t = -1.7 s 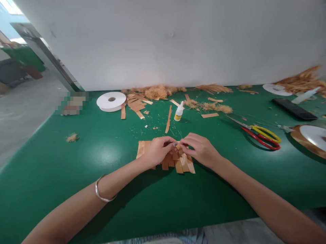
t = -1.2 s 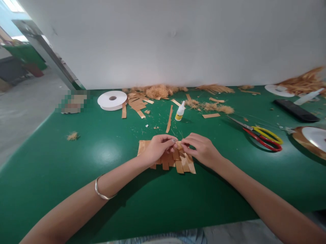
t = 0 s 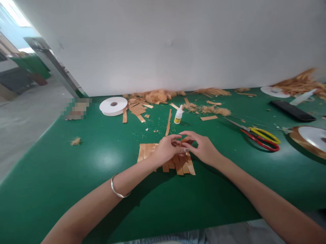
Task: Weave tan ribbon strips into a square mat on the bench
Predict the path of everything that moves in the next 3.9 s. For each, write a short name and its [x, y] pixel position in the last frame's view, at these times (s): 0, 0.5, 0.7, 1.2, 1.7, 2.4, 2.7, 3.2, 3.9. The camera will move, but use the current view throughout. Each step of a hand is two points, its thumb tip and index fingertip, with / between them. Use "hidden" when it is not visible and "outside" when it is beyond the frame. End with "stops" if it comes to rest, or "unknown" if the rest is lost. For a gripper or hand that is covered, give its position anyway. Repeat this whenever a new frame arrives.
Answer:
left hand: [188, 149]/[185, 138] [185, 146]/[183, 149] [184, 145]/[184, 149] [186, 145]/[187, 150] [186, 147]/[186, 153] stops
right hand: [183, 142]/[178, 135] [195, 131]/[194, 133] [192, 134]/[188, 133] [187, 141]/[187, 145] [190, 140]/[190, 143] [191, 143]/[191, 147] [190, 144]/[190, 147] [194, 132]/[197, 136] [219, 115]/[201, 128]

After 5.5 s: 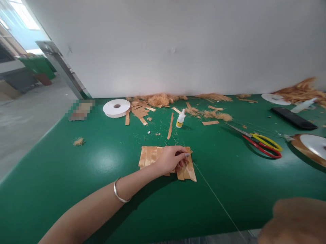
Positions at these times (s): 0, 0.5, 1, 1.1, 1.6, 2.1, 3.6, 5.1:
left hand: [188, 154]/[189, 159] [188, 154]/[188, 158] [188, 154]/[188, 159] [188, 154]/[188, 159] [188, 154]/[189, 158] [188, 154]/[188, 159] [189, 156]/[187, 148] [188, 156]/[187, 148]

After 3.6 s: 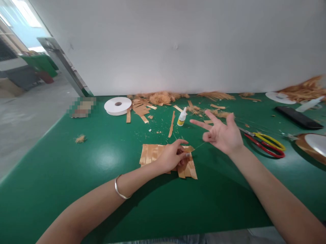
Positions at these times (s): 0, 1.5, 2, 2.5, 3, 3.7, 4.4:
right hand: [230, 113]/[203, 109] [220, 114]/[194, 127] [255, 118]/[206, 107] [202, 151]/[194, 117] [193, 137]/[196, 116] [199, 143]/[193, 139] [224, 115]/[194, 121]

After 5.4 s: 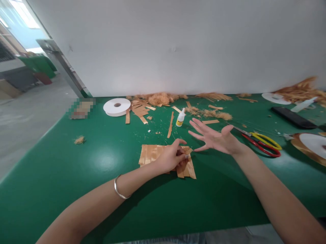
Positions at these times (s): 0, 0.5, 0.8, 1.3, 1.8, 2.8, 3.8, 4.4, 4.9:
right hand: [227, 121]/[193, 118] [231, 121]/[192, 122] [213, 135]/[191, 122] [192, 147]/[191, 117] [222, 119]/[199, 112] [192, 145]/[189, 129] [211, 117]/[191, 119] [191, 138]/[187, 123] [197, 124]/[188, 124]

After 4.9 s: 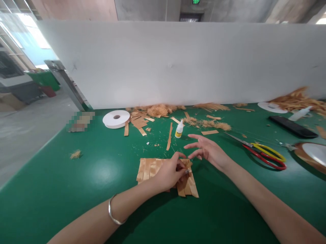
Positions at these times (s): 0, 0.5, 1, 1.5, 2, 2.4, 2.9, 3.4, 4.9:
right hand: [196, 137]/[187, 136] [191, 166]/[184, 155] [190, 144]/[187, 144] [194, 146]/[191, 140] [192, 148]/[190, 144] [197, 140]/[193, 139] [193, 154]/[189, 147] [197, 140]/[194, 138] [195, 158]/[191, 143]

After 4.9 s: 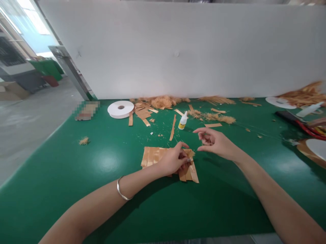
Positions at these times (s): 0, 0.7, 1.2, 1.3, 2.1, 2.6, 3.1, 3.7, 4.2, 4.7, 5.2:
thin pale thread: hidden [200, 152] [202, 158] [202, 160] [205, 174] [204, 150] [197, 150] [201, 155] [199, 154] [198, 152] hidden
left hand: [190, 159]/[188, 150] [190, 158]/[188, 150] [191, 164]/[192, 150] [189, 182]/[193, 158] [188, 186]/[190, 159] [187, 186]/[190, 159] unknown
right hand: [197, 147]/[194, 133] [201, 132]/[197, 128] [201, 136]/[199, 135] [201, 137]/[198, 136] [229, 231]/[206, 227] [235, 159]/[213, 143] [200, 131]/[206, 115] [202, 136]/[190, 140] [192, 144]/[203, 151] [201, 132]/[209, 149] [197, 145]/[197, 150]

